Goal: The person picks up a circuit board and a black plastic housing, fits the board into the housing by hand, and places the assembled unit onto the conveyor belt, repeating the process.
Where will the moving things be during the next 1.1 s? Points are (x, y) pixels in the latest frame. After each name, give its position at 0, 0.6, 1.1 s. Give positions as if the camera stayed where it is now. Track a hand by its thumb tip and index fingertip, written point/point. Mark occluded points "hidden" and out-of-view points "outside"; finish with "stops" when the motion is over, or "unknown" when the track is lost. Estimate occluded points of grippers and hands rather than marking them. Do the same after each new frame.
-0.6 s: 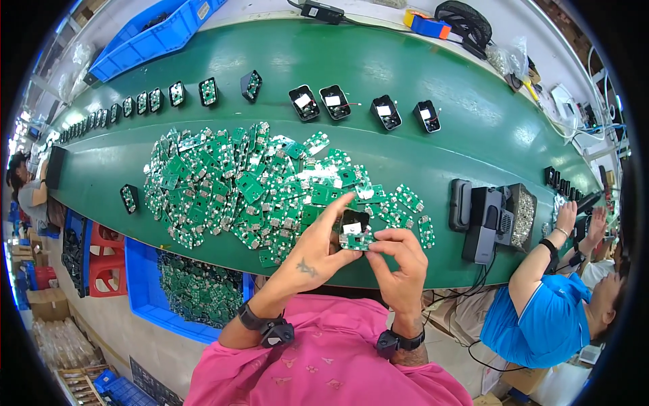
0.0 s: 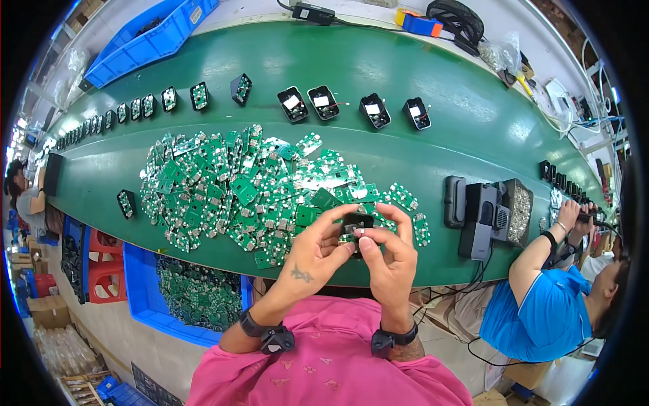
black plastic housing: (357, 229) (352, 213) (364, 212)
green circuit board: (352, 236) (355, 232) (367, 237)
left hand: (353, 247)/(353, 206) (344, 238)/(344, 198) (348, 244)/(373, 205)
right hand: (364, 242)/(363, 235) (365, 248)/(369, 247) (369, 252)/(374, 250)

